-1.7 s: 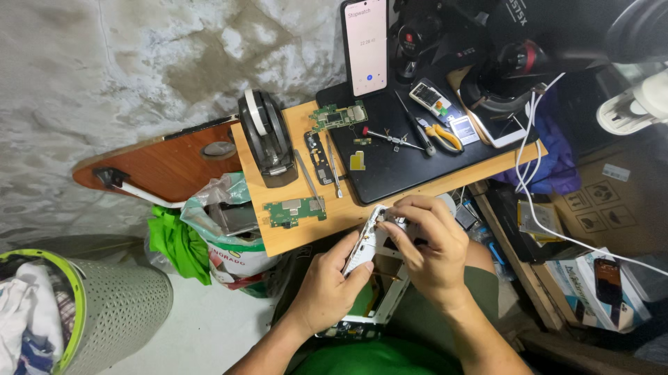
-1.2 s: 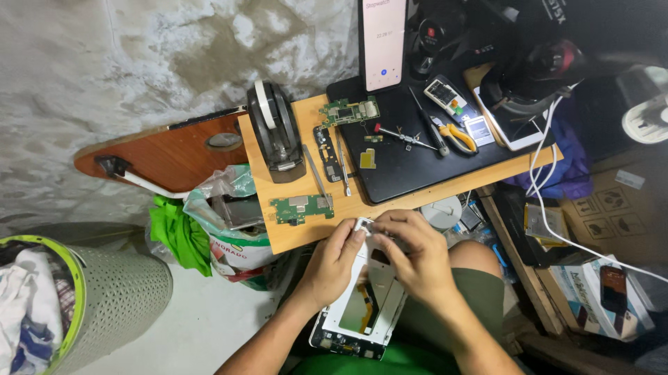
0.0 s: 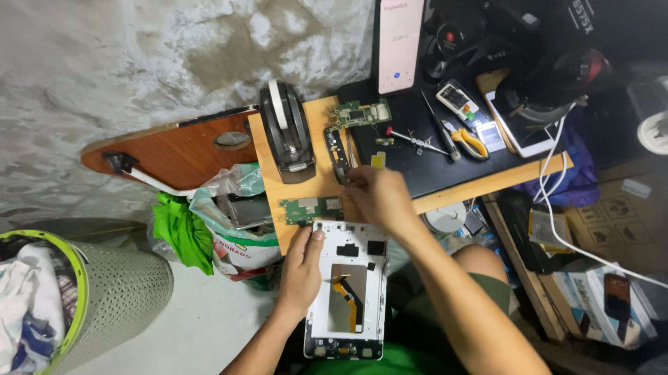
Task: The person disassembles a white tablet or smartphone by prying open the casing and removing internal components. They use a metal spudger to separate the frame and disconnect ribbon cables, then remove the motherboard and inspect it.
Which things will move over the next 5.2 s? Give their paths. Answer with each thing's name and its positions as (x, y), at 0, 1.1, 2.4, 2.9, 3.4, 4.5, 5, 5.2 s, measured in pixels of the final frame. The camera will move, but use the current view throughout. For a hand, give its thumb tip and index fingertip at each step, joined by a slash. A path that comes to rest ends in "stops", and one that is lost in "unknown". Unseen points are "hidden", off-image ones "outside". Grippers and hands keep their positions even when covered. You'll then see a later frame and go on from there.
white tablet frame: (347, 290) (372, 294) (376, 294) (381, 296) (405, 309) (379, 356) (359, 360) (360, 361)
long metal tweezers: (340, 172) (418, 165) (403, 165) stops
small bottle wrapped with rubber bands: hidden hidden hidden outside hidden (442, 290) (444, 301) (444, 301)
left hand: (317, 233)/(327, 235) (357, 226)/(365, 228) (362, 232)/(371, 233) (362, 234)/(372, 234) (388, 242)/(393, 237) (417, 302)/(396, 309) (407, 303)/(396, 305) (407, 303)/(393, 306)
right hand: (347, 189)/(350, 175) (421, 191)/(427, 180) outside outside unknown

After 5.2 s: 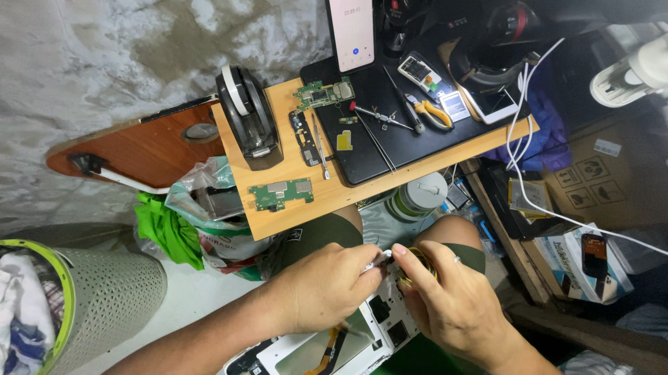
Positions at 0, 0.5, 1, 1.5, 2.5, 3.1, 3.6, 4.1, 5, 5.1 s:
white tablet frame: (334, 332) (331, 330) (328, 324) (322, 320) (322, 317) (346, 297) (336, 271) (326, 264) (357, 283) (365, 286)
long metal tweezers: (376, 143) (376, 143) (376, 143) (376, 143) (376, 143) (376, 143) (376, 143) (376, 143) (458, 167) (497, 169)
small bottle wrapped with rubber bands: (414, 268) (412, 267) (408, 263) (410, 257) (406, 250) outside hidden hidden hidden hidden
left hand: (377, 273)/(365, 278) (378, 271)/(363, 277) (378, 270)/(360, 275) (373, 256)/(360, 261) (376, 252)/(361, 258) (358, 247)/(351, 255) (340, 211)/(344, 205) (304, 208)/(309, 199) (334, 218)/(345, 220) (341, 220)/(352, 220)
right hand: (406, 287)/(398, 245) (401, 287)/(395, 244) (403, 285)/(396, 239) (398, 279)/(397, 236) (398, 273)/(395, 229) outside unknown

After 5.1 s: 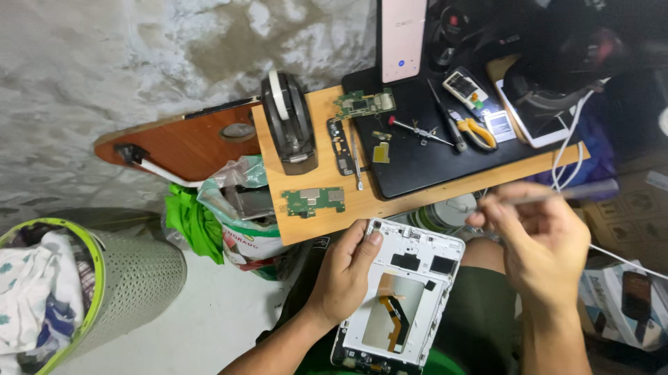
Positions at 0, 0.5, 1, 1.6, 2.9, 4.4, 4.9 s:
white tablet frame: (398, 302) (414, 315) (414, 318) (411, 320) (406, 324) (408, 317) (406, 318)
long metal tweezers: (545, 197) (499, 248) (499, 263) (497, 259) (480, 289) (471, 272) (486, 289)
left hand: (378, 233)/(388, 234) (406, 254)/(412, 253) (412, 261)/(414, 262) (414, 262)/(414, 264) (407, 265)/(405, 267) (407, 258)/(406, 261) (408, 260)/(406, 259)
right hand: (491, 209)/(498, 194) (456, 248)/(466, 236) (453, 254)/(467, 246) (454, 254)/(467, 245) (436, 258)/(458, 254) (439, 262)/(451, 254) (439, 265)/(456, 260)

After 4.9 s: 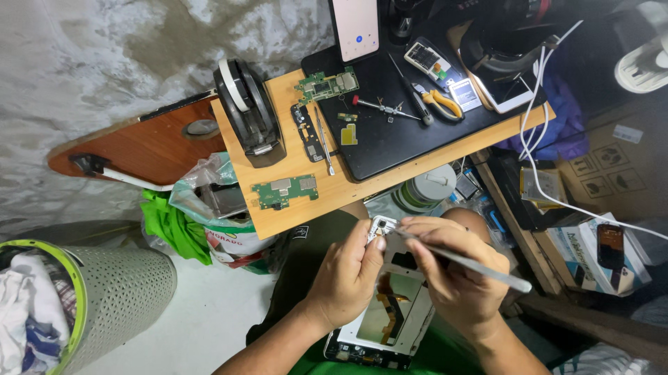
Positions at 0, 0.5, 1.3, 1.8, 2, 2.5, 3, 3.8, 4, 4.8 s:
white tablet frame: (384, 298) (343, 293) (325, 326) (325, 322) (326, 323) (327, 324) (328, 322) (330, 326) stops
long metal tweezers: (459, 260) (475, 219) (452, 250) (442, 248) (439, 246) (433, 238) (443, 253) (449, 262) (446, 247) (447, 241)
left hand: (381, 240)/(380, 240) (381, 244)/(373, 237) (376, 283)/(369, 277) (370, 277)/(367, 274) (370, 278)/(367, 277) (372, 279)/(364, 279) (372, 277)/(366, 275) (372, 289)/(363, 283) (372, 294)/(366, 286) (380, 288)/(370, 282)
right hand: (410, 242)/(425, 235) (436, 224)/(440, 216) (419, 258)/(424, 248) (412, 258)/(413, 251) (411, 259)/(409, 252) (408, 252)/(407, 249) (413, 260)/(414, 254) (409, 266)/(410, 264) (413, 261)/(415, 255) (419, 256)/(419, 252)

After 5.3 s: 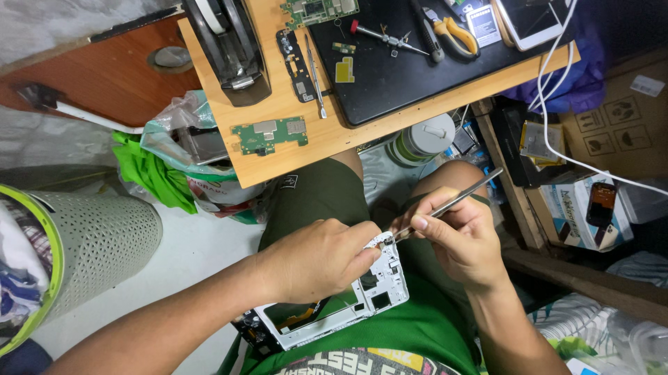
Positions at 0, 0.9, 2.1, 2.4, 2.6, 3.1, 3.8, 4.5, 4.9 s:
white tablet frame: (322, 295) (323, 288) (335, 286) (339, 289) (338, 290) (340, 291) (336, 289) (340, 284) (336, 283)
long metal tweezers: (448, 205) (457, 251) (470, 240) (461, 230) (457, 231) (460, 245) (455, 262) (485, 226) (446, 215)
left hand: (377, 255)/(364, 249) (370, 229)/(358, 238) (375, 206)/(372, 216) (377, 223)/(375, 223) (373, 224)/(377, 223) (369, 228)/(370, 233) (365, 224)/(379, 219) (365, 215)/(369, 220) (362, 213)/(367, 215)
right hand: (421, 223)/(421, 221) (413, 237)/(416, 229) (419, 220)/(418, 207) (414, 221)/(415, 207) (412, 225)/(412, 211) (406, 236)/(405, 222) (394, 239)/(397, 221) (447, 210)/(433, 209) (419, 209)/(414, 204)

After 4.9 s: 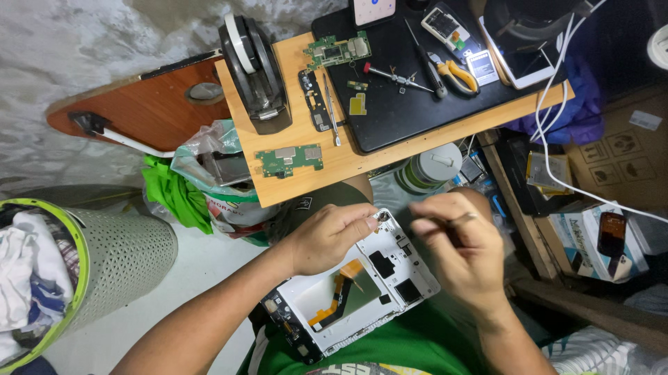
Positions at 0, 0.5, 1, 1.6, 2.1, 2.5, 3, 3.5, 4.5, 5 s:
white tablet frame: (350, 286) (349, 286) (339, 250) (340, 188) (348, 198) (361, 209) (365, 231) (376, 249) (381, 251) (382, 251)
long metal tweezers: (451, 224) (423, 202) (445, 187) (409, 206) (408, 207) (403, 201) (396, 228) (405, 222) (429, 207) (428, 221)
left hand: (375, 222)/(378, 225) (364, 217)/(375, 220) (346, 185)/(356, 185) (288, 142)/(304, 136) (273, 138)/(318, 138) (343, 198)/(324, 136) (363, 226)/(329, 146) (388, 256)/(352, 167) (392, 260)/(363, 170) (392, 261)/(365, 172)
right hand: (426, 218)/(422, 214) (398, 212)/(391, 206) (418, 188)/(408, 185) (387, 220)/(376, 218) (386, 215)/(375, 215) (385, 217)/(375, 221) (380, 232)/(375, 241) (397, 217)/(385, 205) (393, 222)/(392, 222) (396, 223)/(392, 225)

